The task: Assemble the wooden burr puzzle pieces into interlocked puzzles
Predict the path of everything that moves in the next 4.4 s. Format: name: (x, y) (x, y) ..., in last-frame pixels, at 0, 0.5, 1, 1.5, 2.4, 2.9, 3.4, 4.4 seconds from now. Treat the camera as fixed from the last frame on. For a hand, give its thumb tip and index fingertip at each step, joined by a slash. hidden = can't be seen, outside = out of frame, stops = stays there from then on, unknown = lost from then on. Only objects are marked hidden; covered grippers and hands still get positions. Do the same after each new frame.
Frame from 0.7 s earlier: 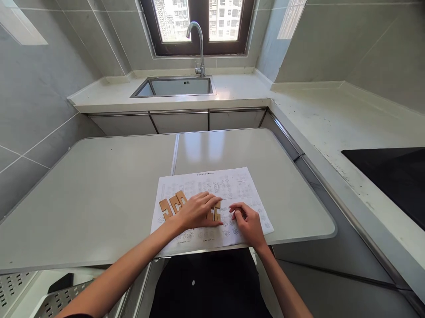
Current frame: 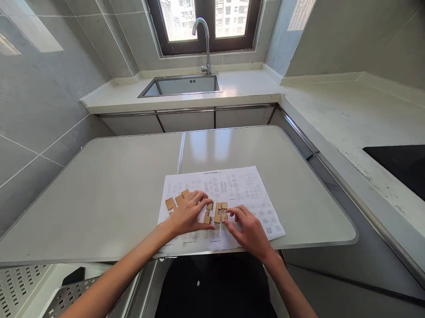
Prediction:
notched wooden block (first): (208, 213) (209, 216) (209, 223) (209, 223) stops
notched wooden block (third): (224, 212) (228, 205) (213, 216) (209, 220) (205, 225) stops
left hand: (216, 229)/(214, 204) (216, 233)/(212, 204) (215, 239)/(213, 208) stops
right hand: (228, 220)/(226, 213) (229, 217)/(227, 208) (225, 221)/(216, 214) (219, 228)/(215, 221) (215, 235)/(212, 230) (215, 229)/(214, 226) stops

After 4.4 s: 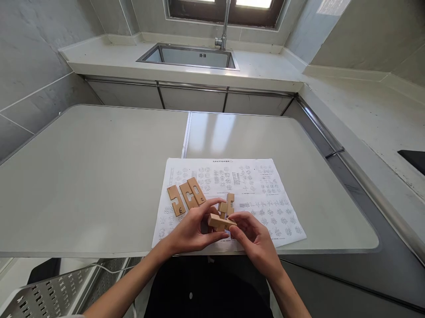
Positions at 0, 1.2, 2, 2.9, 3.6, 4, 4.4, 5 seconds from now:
notched wooden block (first): (222, 215) (220, 202) (228, 208) (223, 217) (217, 204) (217, 202) (223, 212) (227, 218)
notched wooden block (second): (230, 204) (230, 204) hidden hidden hidden (231, 210) (233, 211) (230, 216)
notched wooden block (third): (220, 223) (253, 204) (252, 207) (225, 212) (216, 196) (215, 194) (220, 204) (221, 211)
left hand: (230, 237)/(227, 203) (226, 217)/(224, 195) (230, 226)/(227, 193) (225, 240)/(226, 206) (221, 219)/(216, 192) (222, 217)/(215, 191) (226, 227)/(223, 198) (228, 233)/(228, 203)
right hand: (231, 226)/(228, 221) (261, 213)/(259, 204) (262, 216)/(258, 206) (236, 217)/(232, 208) (222, 212)/(225, 207) (235, 216)/(228, 206) (238, 219)/(233, 210) (236, 222)/(228, 213)

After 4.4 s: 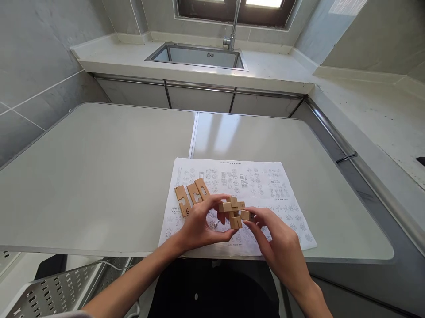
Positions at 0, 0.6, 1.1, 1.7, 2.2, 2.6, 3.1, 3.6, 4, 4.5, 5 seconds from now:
notched wooden block (first): (234, 215) (239, 222) (237, 226) (237, 231) (234, 233) (242, 215) (276, 172) (275, 168) stops
notched wooden block (second): (244, 215) (241, 219) (243, 221) (243, 229) (242, 231) (249, 214) (279, 173) (278, 170) stops
notched wooden block (third): (231, 207) (232, 214) (229, 215) (229, 224) (228, 228) (235, 211) (271, 173) (270, 169) stops
flat wooden slat marked 3: (183, 201) (183, 201) (183, 201) (183, 201) (183, 201) (183, 201) (183, 201) (183, 201) (183, 201) (181, 207) (192, 200)
flat wooden slat with oval slot: (203, 189) (203, 189) (203, 189) (203, 189) (203, 189) (203, 189) (203, 189) (203, 189) (203, 189) (203, 189) (211, 189)
left hand: (236, 230)/(233, 200) (238, 237)/(238, 206) (239, 243)/(239, 211) (239, 252)/(242, 213) (242, 260)/(243, 217) (238, 240)/(235, 196) (228, 220)/(233, 207) (229, 222)/(234, 218) (217, 218)/(223, 218) (196, 216)/(185, 185) (197, 208)/(192, 180)
right hand: (249, 223)/(243, 213) (247, 226)/(239, 216) (255, 221)/(247, 209) (248, 225)/(238, 228) (245, 225)/(241, 243) (252, 211)/(251, 233) (277, 174)/(278, 187) (278, 168)/(276, 184) (271, 177)/(273, 192) (224, 192)/(224, 189) (207, 205)/(200, 176)

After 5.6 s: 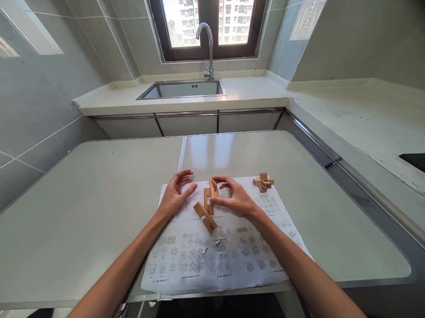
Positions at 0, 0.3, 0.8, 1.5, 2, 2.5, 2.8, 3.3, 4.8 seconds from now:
flat wooden slat marked 3: (205, 217) (205, 217) (197, 221) (188, 194) (185, 200) (191, 196) (192, 198) stops
flat wooden slat with oval slot: (214, 188) (214, 185) (213, 184) (211, 185) (209, 189) (205, 193) (201, 201) stops
left hand: (195, 184)/(193, 172) (201, 201)/(202, 195) (203, 227)/(199, 220) (195, 196)/(201, 205) (196, 198)/(198, 209) (197, 197)/(199, 207) (198, 200)/(195, 212) (199, 201)/(200, 210) (200, 202)/(202, 211)
right hand: (209, 200)/(211, 180) (212, 193)/(213, 178) (212, 192)/(213, 178) (220, 190)/(210, 179) (213, 201)/(208, 181) (208, 206)/(207, 183) (204, 217)/(202, 190) (203, 218)/(202, 190) (204, 222)/(203, 193)

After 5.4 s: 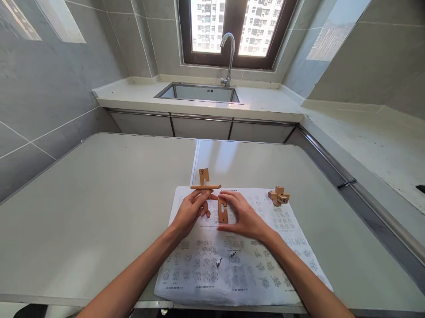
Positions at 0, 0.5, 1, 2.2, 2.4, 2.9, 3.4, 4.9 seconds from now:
flat wooden slat marked 3: (205, 182) (211, 185) (216, 190) (230, 200) (230, 200) (219, 195) (222, 197) (258, 188)
flat wooden slat with C notch: (222, 210) (236, 194) (233, 196) (233, 204) (232, 205) (220, 200) (221, 201) (259, 193)
flat wooden slat with oval slot: (206, 187) (211, 190) (216, 197) (226, 202) (226, 202) (219, 197) (223, 196) (259, 191)
left hand: (211, 191)/(216, 191) (215, 194)/(219, 196) (220, 201)/(222, 203) (227, 214)/(221, 224) (227, 215)/(220, 225) (220, 202)/(217, 214) (220, 204)/(216, 218) (223, 207)/(221, 217)
right hand: (219, 228)/(218, 196) (233, 203)/(236, 185) (236, 208)/(232, 190) (231, 213)/(228, 191) (232, 212)/(229, 192) (234, 198)/(229, 196) (230, 203)/(229, 203) (262, 195)/(265, 198)

